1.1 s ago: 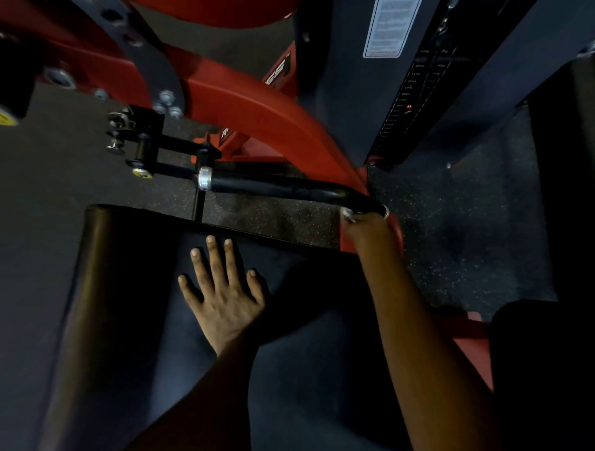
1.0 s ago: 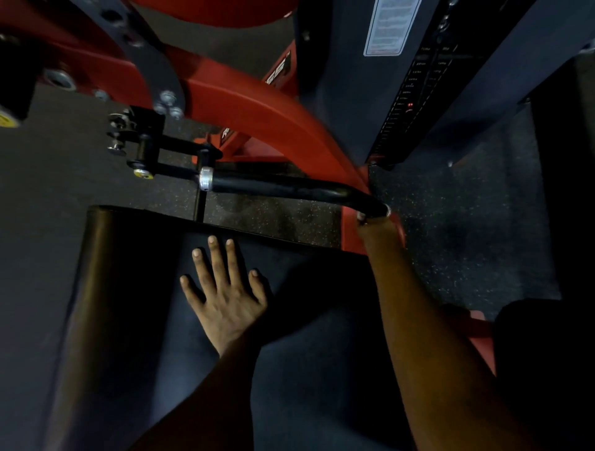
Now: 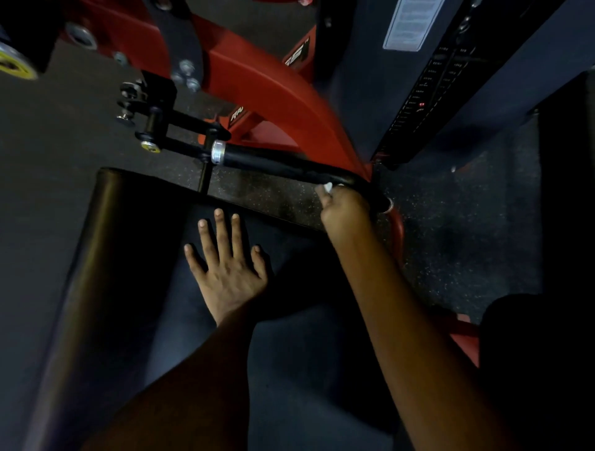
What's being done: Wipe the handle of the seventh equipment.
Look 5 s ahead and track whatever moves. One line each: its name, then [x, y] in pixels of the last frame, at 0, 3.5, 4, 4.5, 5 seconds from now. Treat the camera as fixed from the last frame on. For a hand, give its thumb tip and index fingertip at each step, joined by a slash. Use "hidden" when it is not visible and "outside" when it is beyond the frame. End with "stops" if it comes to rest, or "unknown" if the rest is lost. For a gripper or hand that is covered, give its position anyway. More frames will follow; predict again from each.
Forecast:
white cleaning wipe: [328, 188] hidden hidden [360, 197] [354, 312]
left hand: [251, 248]/[227, 218] [251, 246]/[226, 217] [251, 247]/[227, 218] [250, 247]/[229, 223] [247, 368]/[230, 338]

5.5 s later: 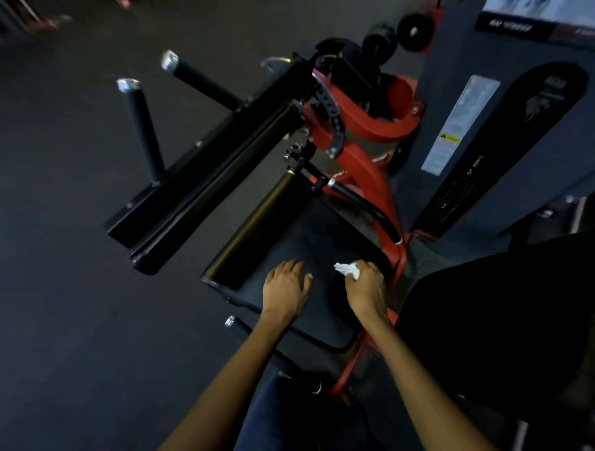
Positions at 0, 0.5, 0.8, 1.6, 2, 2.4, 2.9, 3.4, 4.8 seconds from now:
white cleaning wipe: [348, 270] [312, 328] [291, 346] [281, 325] [281, 329] [271, 322] [276, 350] [252, 333] [232, 337]
left hand: [308, 273]/[299, 261] [264, 334]/[264, 316] [239, 329]/[243, 313] [257, 287]/[266, 275] [255, 287]/[264, 274] [255, 289]/[262, 274] [254, 289]/[257, 273] stops
right hand: [352, 276]/[350, 271] [314, 334]/[303, 324] [294, 351]/[292, 342] [280, 329]/[281, 317] [285, 333]/[283, 329] [274, 327]/[273, 314] [284, 365]/[280, 345] [263, 345]/[254, 333] [249, 333]/[230, 329]

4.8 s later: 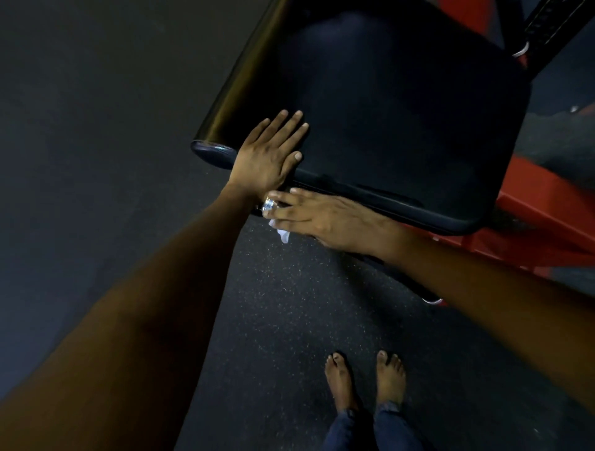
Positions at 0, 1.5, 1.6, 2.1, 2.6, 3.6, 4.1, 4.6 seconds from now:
white cleaning wipe: [281, 231] [332, 226] [279, 212] [408, 238] [424, 280] [420, 311] [405, 291] [396, 286]
left hand: [296, 149]/[299, 123] [297, 150]/[300, 125] [296, 151]/[299, 127] [304, 145]/[306, 115] [370, 169]/[370, 134] stops
right hand: [311, 219]/[273, 216] [361, 257]/[342, 226] [319, 237]/[290, 213] [424, 255]/[415, 231] [430, 282]/[428, 267] [431, 307]/[433, 302] [406, 294]/[400, 295] [398, 288]/[393, 290]

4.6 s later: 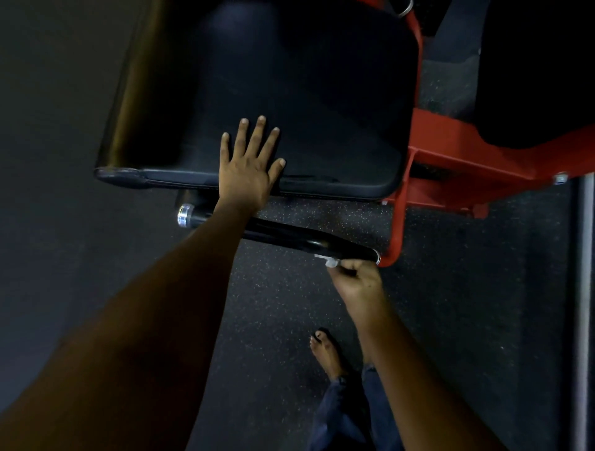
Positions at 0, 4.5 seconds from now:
white cleaning wipe: [330, 261] [336, 246]
right hand: [332, 263]/[329, 265] [353, 258]/[333, 244]

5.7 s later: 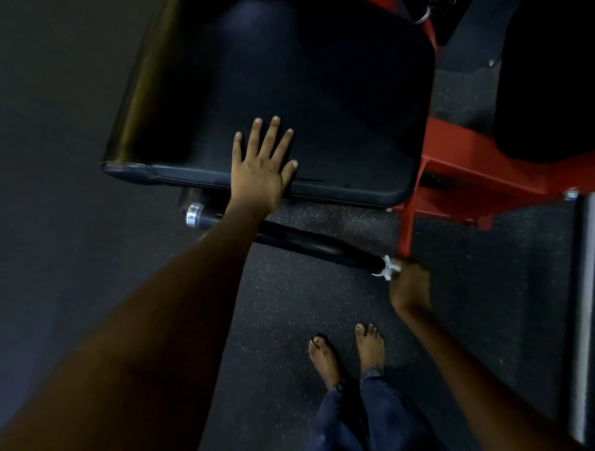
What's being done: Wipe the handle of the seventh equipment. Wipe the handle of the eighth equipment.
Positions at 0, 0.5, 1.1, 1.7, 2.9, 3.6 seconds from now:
white cleaning wipe: [388, 268] [363, 272] [306, 249] [284, 221] hidden hidden
left hand: [293, 159]/[286, 124] [293, 159]/[285, 125] [293, 159]/[285, 125] [293, 158]/[286, 125] outside unknown
right hand: [397, 271]/[394, 262] [366, 273]/[367, 275] [322, 255]/[308, 233] [289, 221]/[286, 235] unknown

